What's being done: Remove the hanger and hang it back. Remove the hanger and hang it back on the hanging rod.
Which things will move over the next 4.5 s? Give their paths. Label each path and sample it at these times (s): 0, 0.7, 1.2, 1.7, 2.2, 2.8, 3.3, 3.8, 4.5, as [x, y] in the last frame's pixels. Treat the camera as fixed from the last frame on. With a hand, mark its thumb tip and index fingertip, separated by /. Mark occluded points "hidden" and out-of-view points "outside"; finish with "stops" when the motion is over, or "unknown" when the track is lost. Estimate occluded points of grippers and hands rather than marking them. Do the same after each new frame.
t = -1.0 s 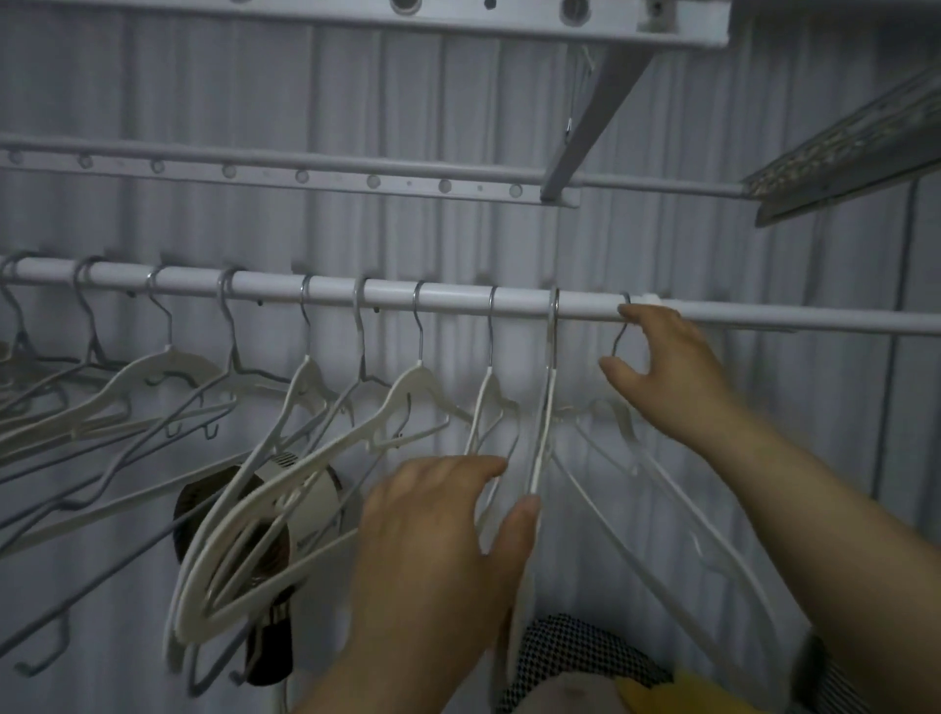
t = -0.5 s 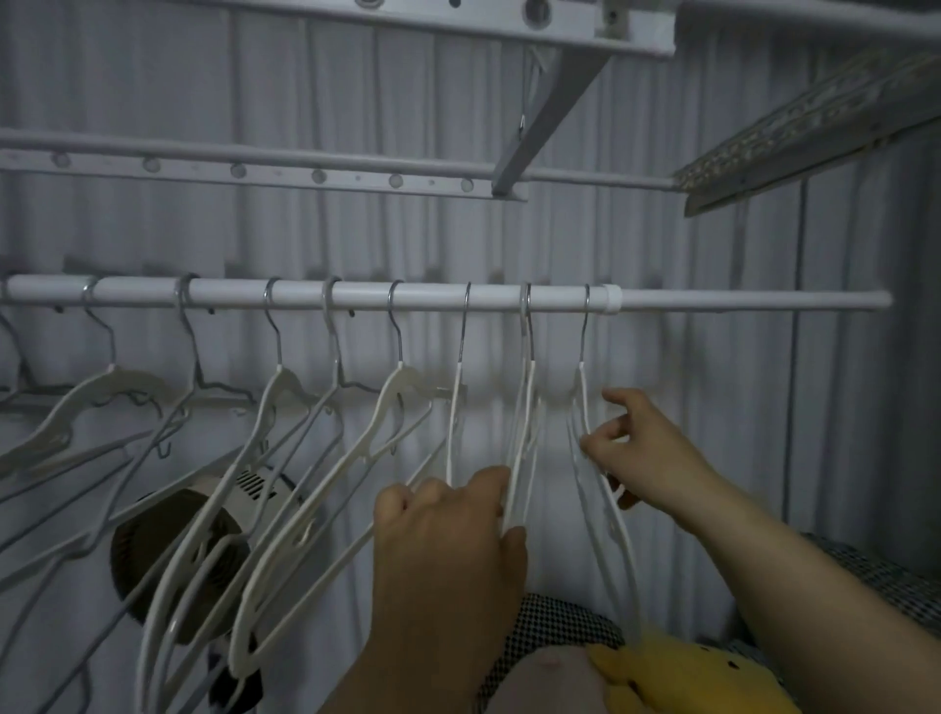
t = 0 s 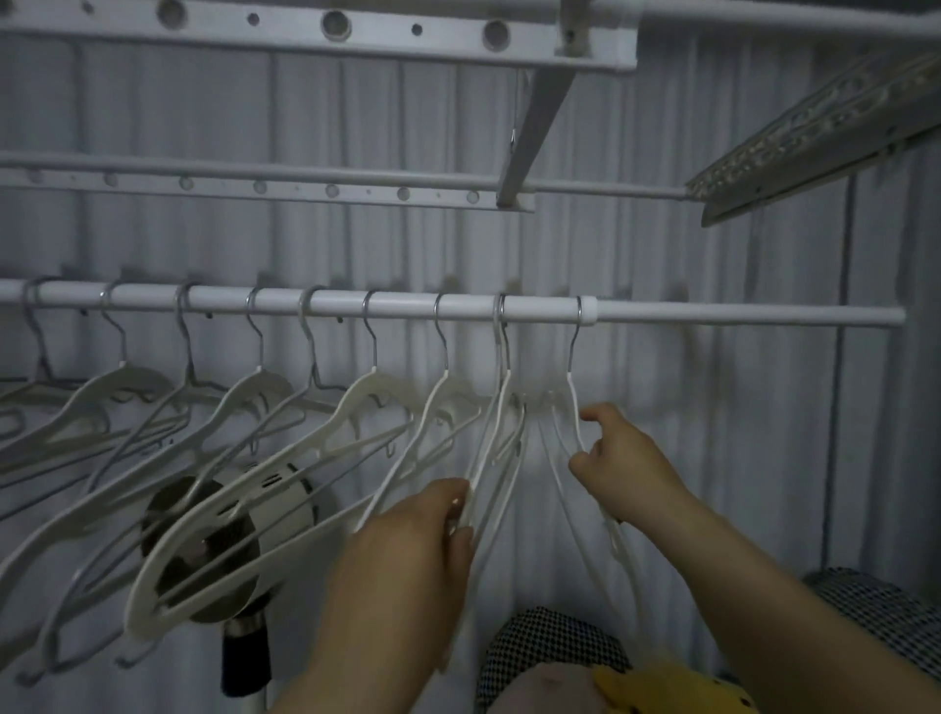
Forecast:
white plastic hanger: [591, 493] [632, 498] [681, 487] [729, 541] [771, 496] stops
white plastic hanger: [490, 478] [529, 506] [535, 501] [557, 511] [548, 503] [602, 490] [604, 491] [598, 494] [586, 496]
gray wire hanger: [479, 478] [516, 509] [523, 511] [536, 531] [521, 510] [553, 487] [525, 481] [508, 481] [512, 484]
left hand: [472, 495]/[474, 443] [509, 532]/[515, 534] [524, 531]/[533, 582] [549, 547]/[562, 579] [535, 538]/[541, 571] [502, 511]/[536, 541] [468, 519]/[500, 542] [447, 516]/[481, 539] [465, 519]/[478, 541]
right hand: [573, 451]/[571, 413] [601, 444]/[581, 408] [659, 442]/[643, 413] [645, 420]/[640, 382] [526, 480]/[518, 452] [584, 459]/[584, 425] [587, 466]/[587, 427] [581, 470]/[579, 431] [563, 467]/[573, 423]

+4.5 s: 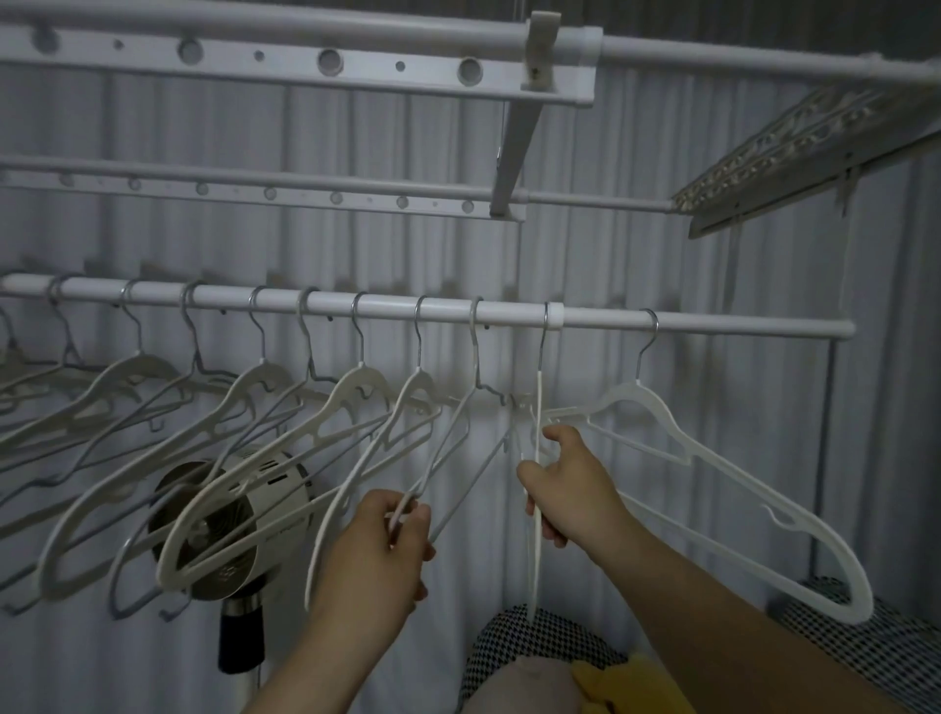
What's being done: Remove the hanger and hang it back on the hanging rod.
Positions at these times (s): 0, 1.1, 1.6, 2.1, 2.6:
white plastic hanger: [698, 486] [630, 492] [627, 493] [650, 496] [660, 505]
gray wire hanger: [456, 464] [462, 464] [463, 466] [486, 481] [476, 510]
left hand: [419, 495]/[425, 512] [431, 504]/[432, 482] [437, 499]/[420, 463] [444, 512]/[412, 463] [369, 490]/[366, 470]
right hand: [516, 456]/[532, 418] [629, 453]/[620, 446] [608, 439]/[621, 442] [608, 406]/[627, 434] [623, 415]/[617, 423]

